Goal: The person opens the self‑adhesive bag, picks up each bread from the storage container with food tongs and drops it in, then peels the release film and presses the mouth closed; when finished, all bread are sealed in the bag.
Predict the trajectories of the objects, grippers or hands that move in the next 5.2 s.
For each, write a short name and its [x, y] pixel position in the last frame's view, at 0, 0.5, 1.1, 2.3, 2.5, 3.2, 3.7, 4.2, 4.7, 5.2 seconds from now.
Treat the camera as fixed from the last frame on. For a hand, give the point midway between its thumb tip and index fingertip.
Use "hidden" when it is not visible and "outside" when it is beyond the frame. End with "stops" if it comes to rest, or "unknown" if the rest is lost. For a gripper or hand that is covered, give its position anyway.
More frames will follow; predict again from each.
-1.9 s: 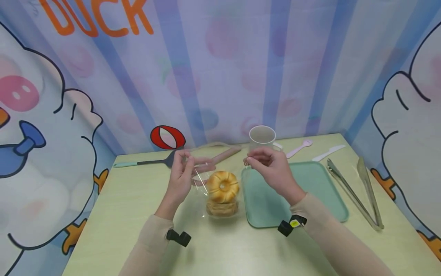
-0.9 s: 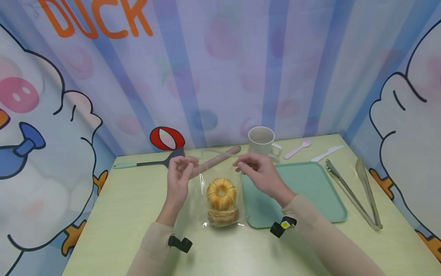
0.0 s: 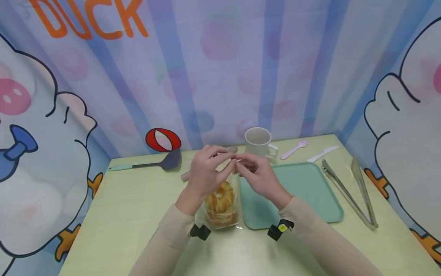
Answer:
clear plastic bag of bread: [220, 195] [223, 195] [225, 195] [225, 191] [224, 190] [226, 187] [226, 185] [227, 183] stops
thin clear release film strip: hidden hidden hidden hidden hidden [220, 153] [216, 154] [204, 154] [181, 152] [159, 155]
left hand: [235, 155] [235, 155] [230, 156] [221, 148] [221, 150] [210, 149] [205, 151] [192, 148] [162, 146] [136, 151]
right hand: [232, 159] [230, 160] [231, 158] [234, 157] [235, 157] [238, 155] [240, 154] [245, 152] stops

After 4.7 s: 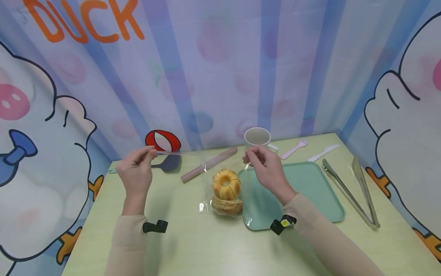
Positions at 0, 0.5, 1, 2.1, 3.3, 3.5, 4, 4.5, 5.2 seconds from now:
clear plastic bag of bread: [225, 183] [224, 183] [224, 184] [224, 183] [216, 181] [213, 182] [214, 183] [210, 182] [219, 184]
thin clear release film strip: [179, 154] [158, 156] [147, 166] [144, 196] stops
left hand: [161, 148] [135, 153] [126, 158] [191, 155] [185, 159] [188, 158] [190, 163] [186, 163] [190, 165]
right hand: [244, 152] [244, 153] [241, 155] [241, 156] [244, 151] [241, 154] [236, 159] [238, 163] [240, 157]

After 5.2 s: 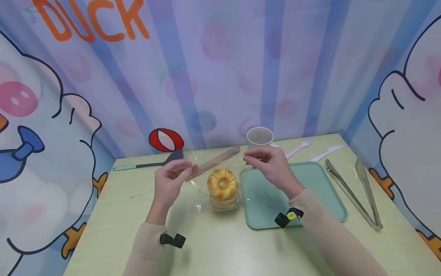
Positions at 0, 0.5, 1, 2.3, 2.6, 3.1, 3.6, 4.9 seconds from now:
clear plastic bag of bread: [221, 182] [222, 183] [221, 185] [224, 181] [220, 186] [223, 197] [223, 196] [218, 195]
left hand: [193, 163] [192, 160] [190, 162] [199, 164] [199, 160] [208, 165] [212, 163] [196, 161]
right hand: [242, 156] [244, 155] [249, 158] [248, 156] [244, 154] [214, 166] [219, 170] [240, 162]

